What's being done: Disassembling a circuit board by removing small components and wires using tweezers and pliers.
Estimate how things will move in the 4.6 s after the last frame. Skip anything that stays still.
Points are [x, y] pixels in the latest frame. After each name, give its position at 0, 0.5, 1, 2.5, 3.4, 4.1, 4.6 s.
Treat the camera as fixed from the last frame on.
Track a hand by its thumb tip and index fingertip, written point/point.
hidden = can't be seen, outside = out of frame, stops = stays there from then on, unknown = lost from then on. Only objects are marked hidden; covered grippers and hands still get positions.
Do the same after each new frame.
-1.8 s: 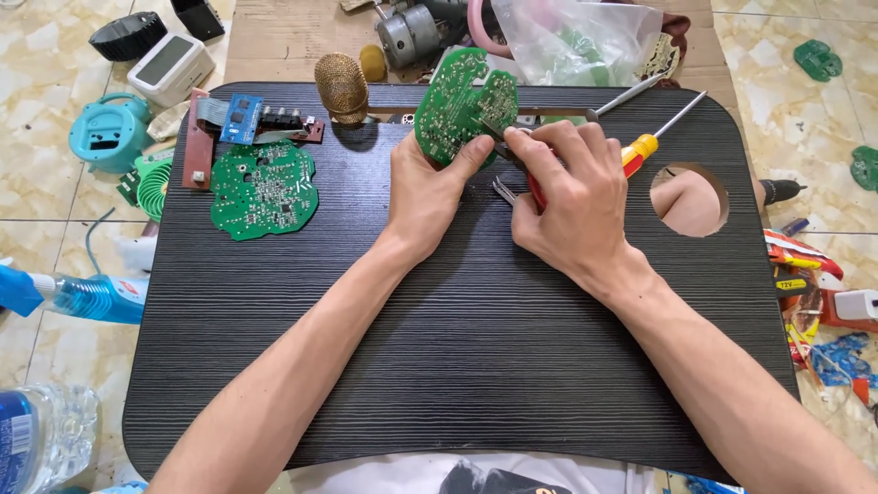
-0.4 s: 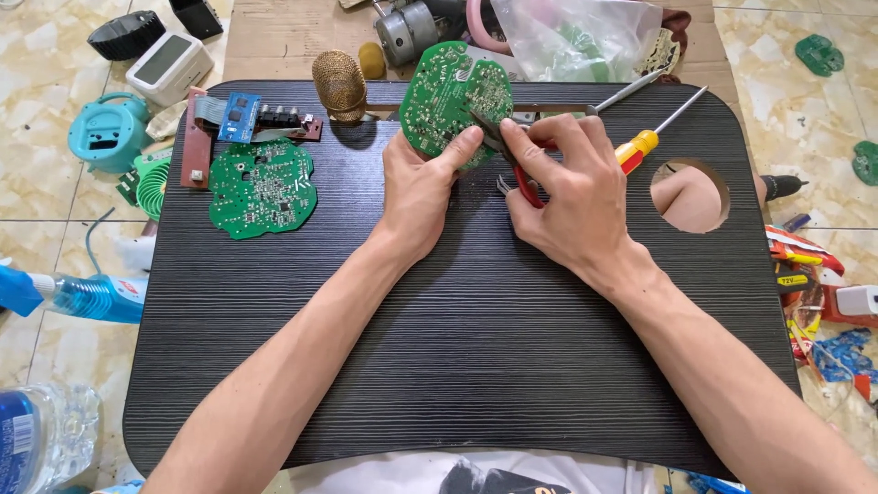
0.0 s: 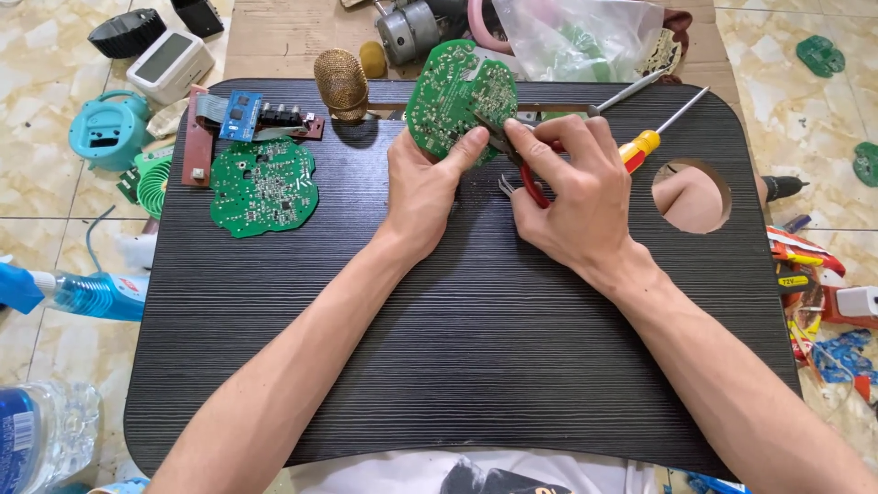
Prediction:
green circuit board: [461, 103] [467, 102] [465, 105] [460, 88] [436, 89] [450, 101] [453, 107]
red-handled pliers: [523, 159] [531, 162] [528, 158] [535, 154] [537, 146] [537, 140] [569, 126]
metal tweezers: [508, 189] [508, 189] [508, 189] [508, 189] [508, 189] [508, 189] [537, 207]
left hand: [495, 127]/[477, 120] [497, 135]/[484, 128] [495, 129]/[480, 129] [446, 102]/[467, 108] [434, 110]/[438, 100] [443, 116]/[450, 112] [449, 100]/[449, 126]
right hand: [534, 182]/[504, 124] [543, 177]/[510, 129] [536, 169]/[509, 121] [529, 162]/[520, 124] [522, 150]/[523, 120] [530, 149]/[530, 124] [523, 198]/[538, 197]

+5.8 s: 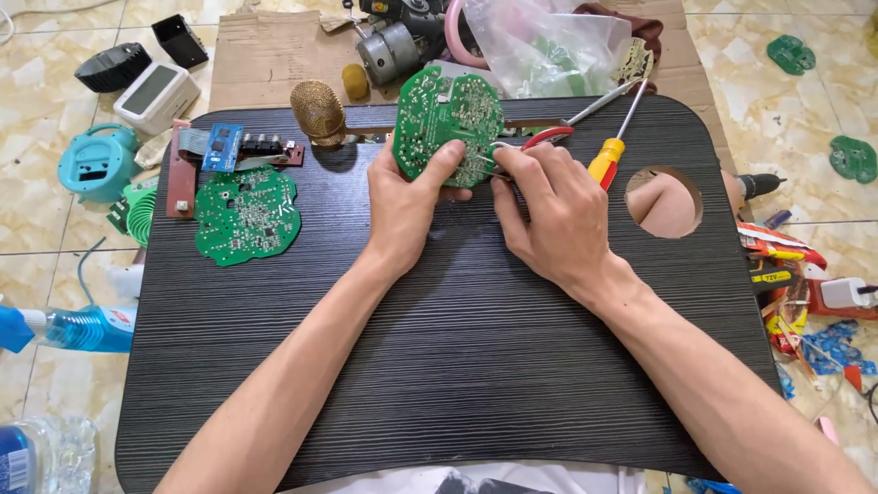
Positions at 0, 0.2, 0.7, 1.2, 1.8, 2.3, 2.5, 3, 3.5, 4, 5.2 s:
metal tweezers: [505, 174] [506, 180] [498, 167] [497, 166] [494, 163] [487, 176] [492, 190] [499, 184] stops
left hand: [460, 143]/[448, 137] [459, 147]/[456, 137] [459, 157]/[451, 142] [468, 168]/[450, 154] [465, 158]/[455, 143] [459, 158]/[448, 143] [455, 149]/[449, 135] [457, 150]/[446, 136] [469, 163]/[455, 146] [470, 164]/[456, 155] [473, 166]/[464, 159]
right hand: [496, 174]/[494, 148] [497, 173]/[491, 148] [509, 165]/[489, 144] [492, 167]/[488, 148] [486, 161]/[482, 146] [475, 178]/[486, 171] [479, 169]/[486, 168] [485, 157]/[491, 161] [482, 161]/[493, 170] [483, 166]/[505, 179] [478, 164]/[496, 180]

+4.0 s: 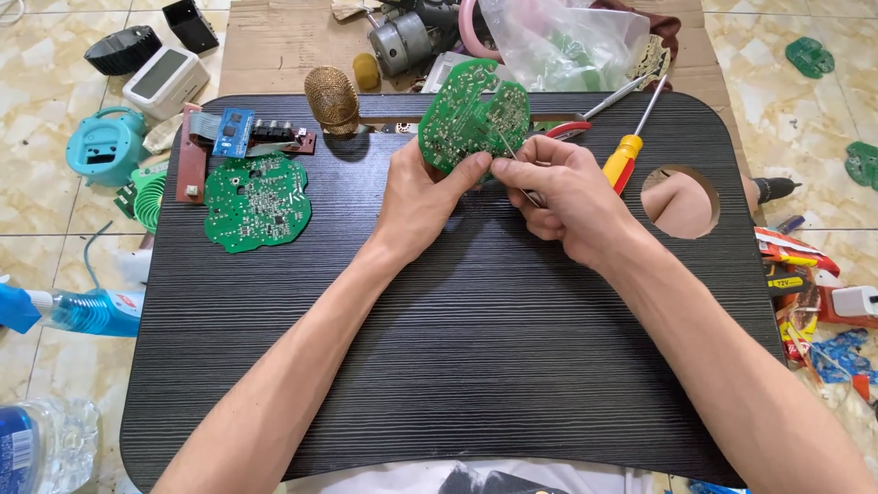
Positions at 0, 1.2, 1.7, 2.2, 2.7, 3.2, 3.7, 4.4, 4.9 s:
metal tweezers: [520, 173] [518, 180] [511, 181] [510, 183] [501, 167] [498, 169] [498, 172] [503, 179] [505, 174]
right hand: [498, 159]/[519, 173] [493, 156]/[511, 174] [498, 161]/[503, 168] [495, 166]/[502, 171] [490, 163]/[505, 179] [488, 163]/[505, 180] [484, 167]/[504, 182] [485, 171]/[506, 183] [493, 154]/[507, 174]

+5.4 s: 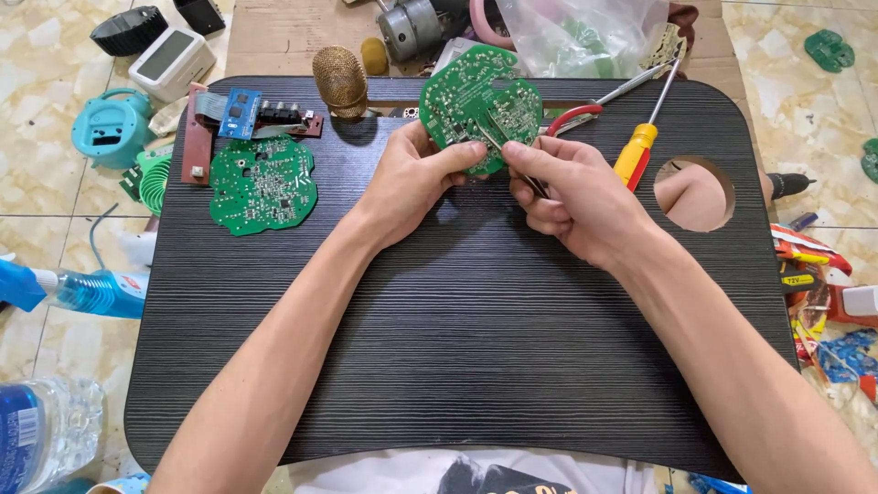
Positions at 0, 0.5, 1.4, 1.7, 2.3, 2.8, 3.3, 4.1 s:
metal tweezers: [517, 163] [517, 163] [506, 156] [505, 149] [505, 151] [502, 151] [499, 144] [510, 157]
left hand: [488, 146]/[478, 135] [488, 155]/[481, 143] [458, 108]/[477, 134] [454, 107]/[476, 129] [455, 107]/[473, 126] [453, 108]/[475, 130] [448, 102]/[475, 124] [446, 99]/[471, 118]

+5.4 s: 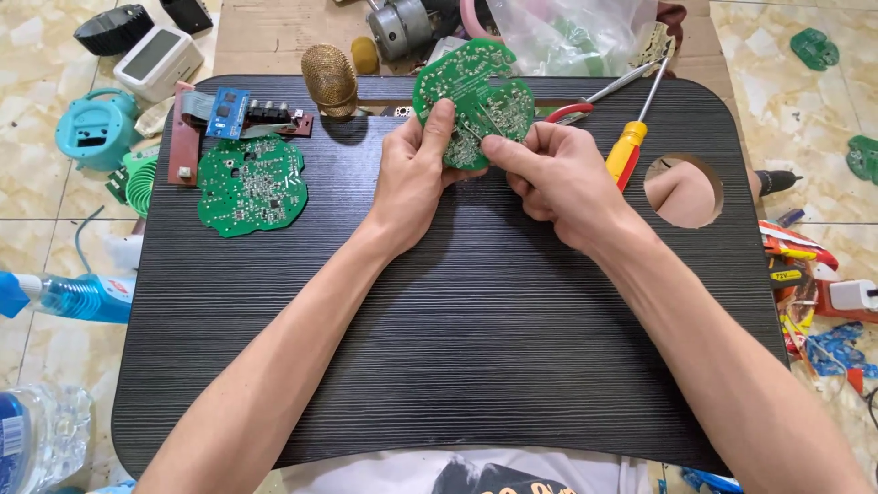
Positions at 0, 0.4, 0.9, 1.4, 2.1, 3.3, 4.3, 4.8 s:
green circuit board: [473, 104] [473, 102] [465, 91] [462, 87] [456, 94] [465, 115] [463, 132] [463, 135]
metal tweezers: [494, 144] [493, 136] [483, 133] [508, 143] [509, 144] [518, 144] [511, 135] [505, 135]
left hand: [445, 98]/[469, 121] [441, 100]/[471, 123] [437, 92]/[466, 116] [440, 96]/[460, 110] [443, 92]/[444, 88] [490, 131]/[463, 109] [492, 132]/[465, 105] [490, 117]/[470, 119]
right hand: [484, 134]/[517, 162] [488, 125]/[520, 158] [476, 120]/[504, 157] [496, 136]/[514, 149] [507, 138]/[514, 146] [514, 125]/[529, 144] [518, 130]/[512, 126] [512, 135]/[510, 133]

